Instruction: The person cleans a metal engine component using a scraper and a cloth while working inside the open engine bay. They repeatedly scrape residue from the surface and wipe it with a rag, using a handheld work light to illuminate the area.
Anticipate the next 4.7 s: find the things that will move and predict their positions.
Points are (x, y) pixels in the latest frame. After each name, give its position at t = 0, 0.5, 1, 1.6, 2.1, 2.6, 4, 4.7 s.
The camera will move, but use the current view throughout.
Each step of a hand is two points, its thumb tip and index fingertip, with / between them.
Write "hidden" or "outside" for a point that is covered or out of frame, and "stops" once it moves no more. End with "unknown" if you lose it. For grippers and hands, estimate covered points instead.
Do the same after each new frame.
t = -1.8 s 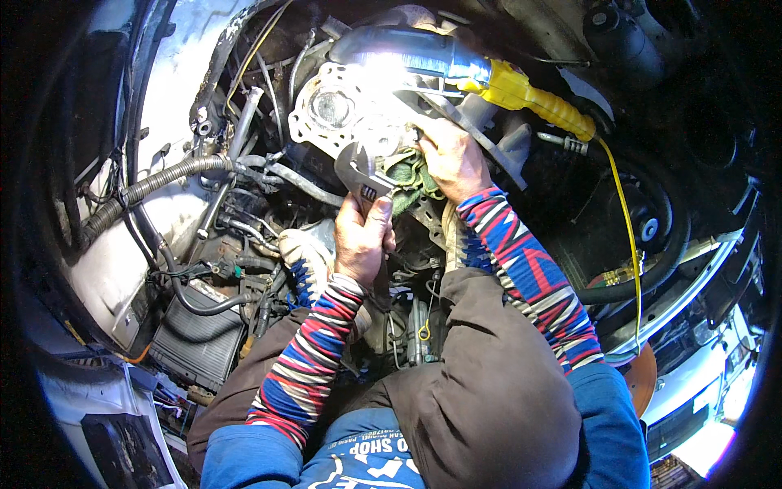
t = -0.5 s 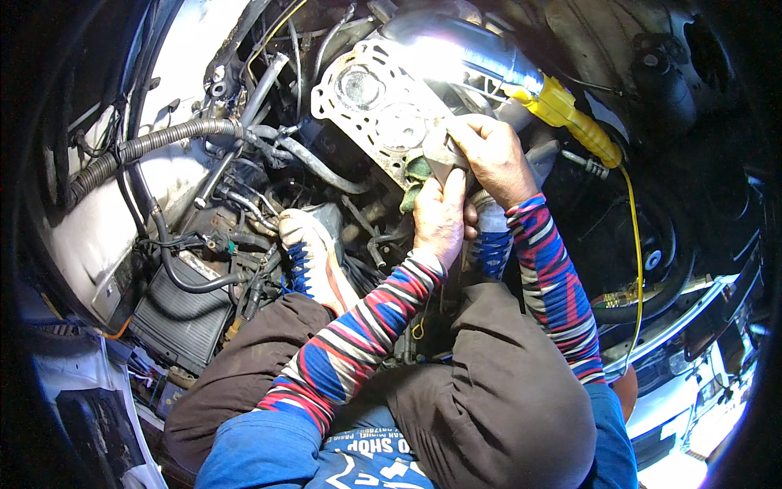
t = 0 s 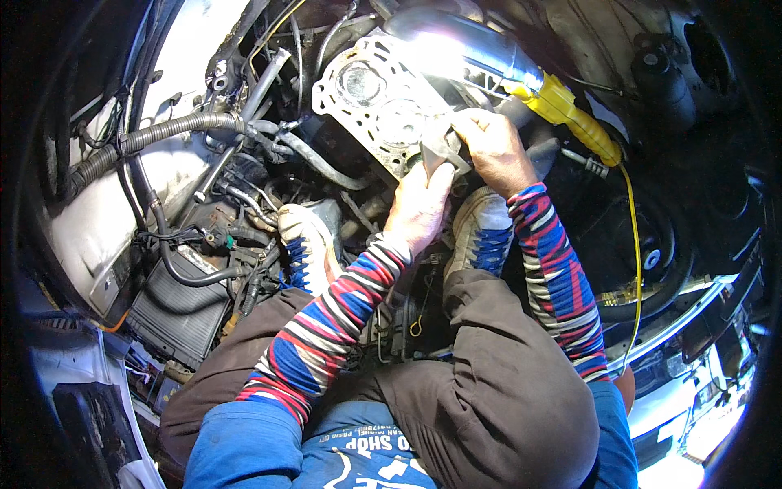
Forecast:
adjustable wrench: (434, 174) (433, 166) (429, 164) (408, 140) (401, 139) (393, 137) (351, 92) (350, 119)
steel screw extractor bit: hidden hidden hidden hidden hidden (425, 138) (452, 143) hidden
left hand: (448, 166)/(449, 181) (454, 161)/(450, 165) (444, 168)/(446, 183) (419, 154)/(415, 145) (409, 139)/(414, 125) (397, 160)/(392, 134) (356, 89)/(335, 88) (438, 129)/(424, 127)
right hand: (453, 127)/(449, 119) (429, 134)/(434, 123) (413, 123)/(392, 104) (422, 107)/(426, 102) (414, 103)/(430, 102) (438, 126)/(431, 115) (460, 160)/(460, 146) (460, 158)/(461, 148)

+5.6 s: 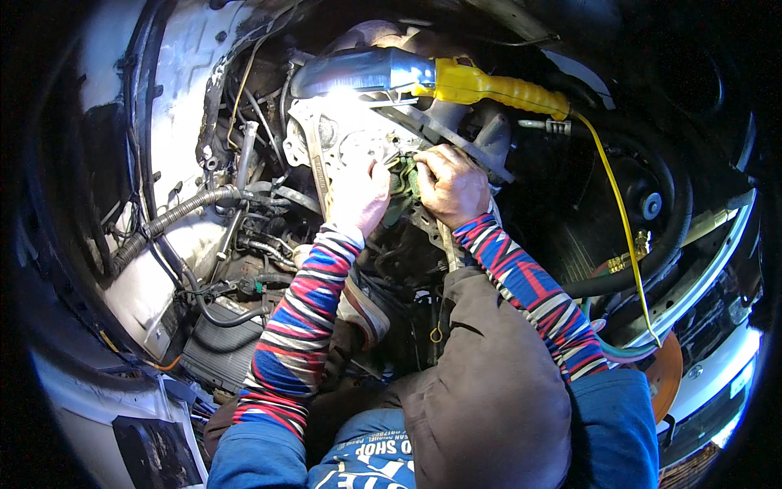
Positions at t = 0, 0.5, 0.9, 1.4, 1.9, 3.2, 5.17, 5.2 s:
steel screw extractor bit: (409, 156) (409, 162) (341, 245) (290, 339) (294, 365) (159, 307) (211, 307) (209, 306)
yellow-handled work light: (425, 77) (425, 77) (425, 77) (425, 77) (425, 77) (427, 70) (506, 139) (507, 133)
left hand: (382, 165)/(377, 162) (404, 178)/(401, 177) (327, 265)/(346, 259) (282, 358)/(294, 338) (282, 371)/(282, 357) (162, 322)/(153, 308) (196, 332)/(193, 323) (194, 330)/(191, 322)
right hand: (422, 167)/(421, 158) (428, 156)/(427, 151) (449, 197)/(447, 185) (530, 382)/(512, 353) (597, 396)/(590, 364) (365, 437)/(321, 369) (497, 178)/(497, 151) (495, 174)/(498, 149)

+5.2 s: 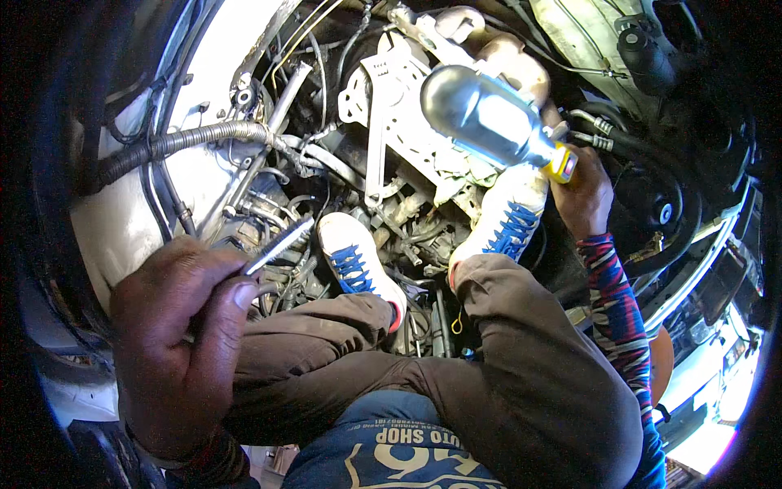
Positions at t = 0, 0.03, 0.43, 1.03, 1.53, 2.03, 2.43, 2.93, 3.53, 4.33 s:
steel screw extractor bit: (277, 246) (274, 243) (299, 253) (347, 272) (364, 279) (366, 290) (363, 254) (356, 249) (363, 247) (387, 308)
yellow-handled work light: (532, 144) (533, 140) (532, 117) (479, 82) (528, 93) (499, 154) (498, 151) (513, 113) (498, 114) (521, 123)
left hand: (241, 287)/(235, 272) (237, 284)/(230, 270) (261, 294)/(259, 274) (312, 308)/(311, 293) (327, 302)/(332, 283) (338, 306)/(336, 286) (330, 283)/(325, 275) (324, 278)/(320, 270) (330, 275)/(329, 274) (369, 339)/(357, 318)
right hand: (555, 170)/(564, 146) (554, 166)/(566, 145) (550, 153)/(566, 132) (534, 126)/(537, 100) (575, 138)/(576, 115) (560, 171)/(553, 144) (546, 187)/(556, 155) (555, 166)/(569, 144) (539, 167)/(553, 139) (542, 172)/(554, 148)

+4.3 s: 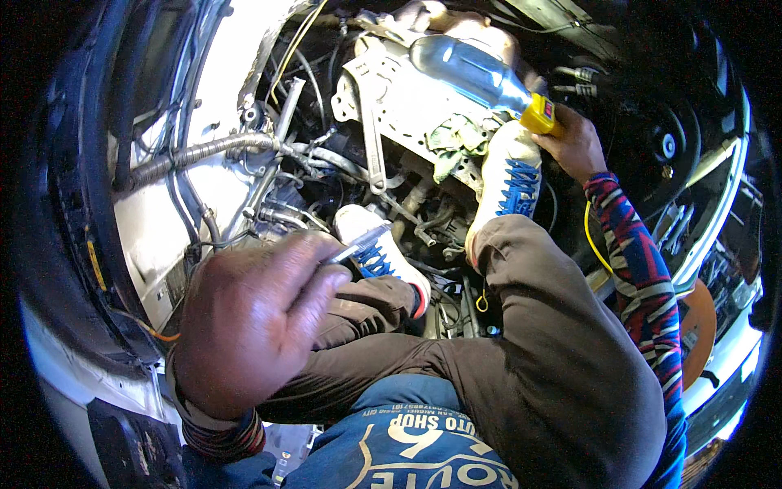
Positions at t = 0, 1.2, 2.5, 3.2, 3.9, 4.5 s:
steel screw extractor bit: (354, 246) (353, 265) (359, 263) (351, 262) (353, 262) (357, 279)
left hand: (340, 276)/(327, 257) (339, 303)/(322, 277) (335, 317)/(323, 283) (336, 302)/(313, 282) (339, 297)/(317, 278) (334, 302)/(319, 289)

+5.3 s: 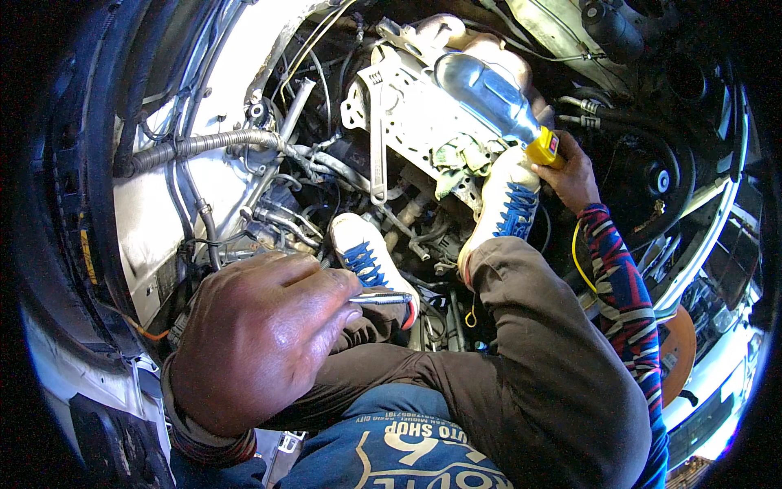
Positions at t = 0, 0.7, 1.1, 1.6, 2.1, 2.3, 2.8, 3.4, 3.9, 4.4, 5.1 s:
steel screw extractor bit: (379, 298) (368, 289) (358, 288) hidden hidden hidden (373, 209) (553, 138) hidden hidden (173, 70)
yellow-handled work light: (523, 130) (517, 130) (508, 130) (503, 158) stops
left hand: (351, 316)/(345, 293) (338, 303)/(329, 287) (327, 291)/(313, 288) (319, 245)/(304, 227) (349, 214)/(357, 175) (381, 223)/(376, 178) (355, 260)/(349, 214) (430, 346)/(344, 142) (308, 193)/(322, 120) (125, 56)/(114, 49) unknown
right hand: (534, 165)/(546, 137) (533, 163)/(551, 138) (525, 169)/(548, 151) (707, 236)/(747, 173) (301, 224)/(317, 167) (438, 221)/(468, 147) (383, 243)/(472, 123) (518, 244)/(526, 165) unknown

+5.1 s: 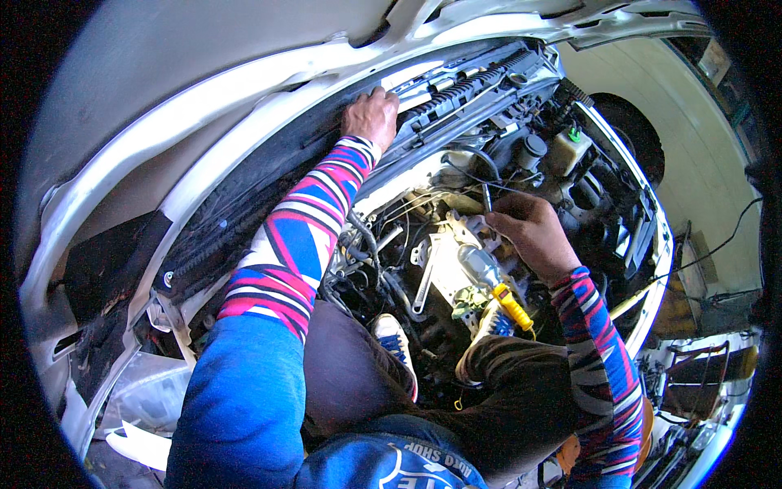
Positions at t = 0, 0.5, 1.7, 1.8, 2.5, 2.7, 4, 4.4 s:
steel screw extractor bit: (486, 199) (489, 176) hidden hidden hidden hidden hidden hidden
small translucent plastic case: hidden (404, 96) (508, 368) (493, 369) (460, 371) (458, 368) (459, 357) (470, 360)
dark steel extractor bit: hidden hidden hidden hidden (443, 377) (442, 375) (459, 353) (438, 348)
left hand: (389, 115)/(388, 103) (391, 116)/(391, 101) (482, 409)/(515, 381) (465, 412)/(493, 383) (486, 318)/(463, 303) (479, 317)/(460, 305) (437, 362)/(442, 352) (427, 352)/(427, 342)
right hand: (490, 215)/(490, 209) (487, 190)/(478, 189) (565, 333)/(517, 313) (553, 337)/(501, 317) (493, 341)/(437, 336) (490, 341)/(434, 335) (500, 337)/(444, 337) (515, 340)/(456, 324)

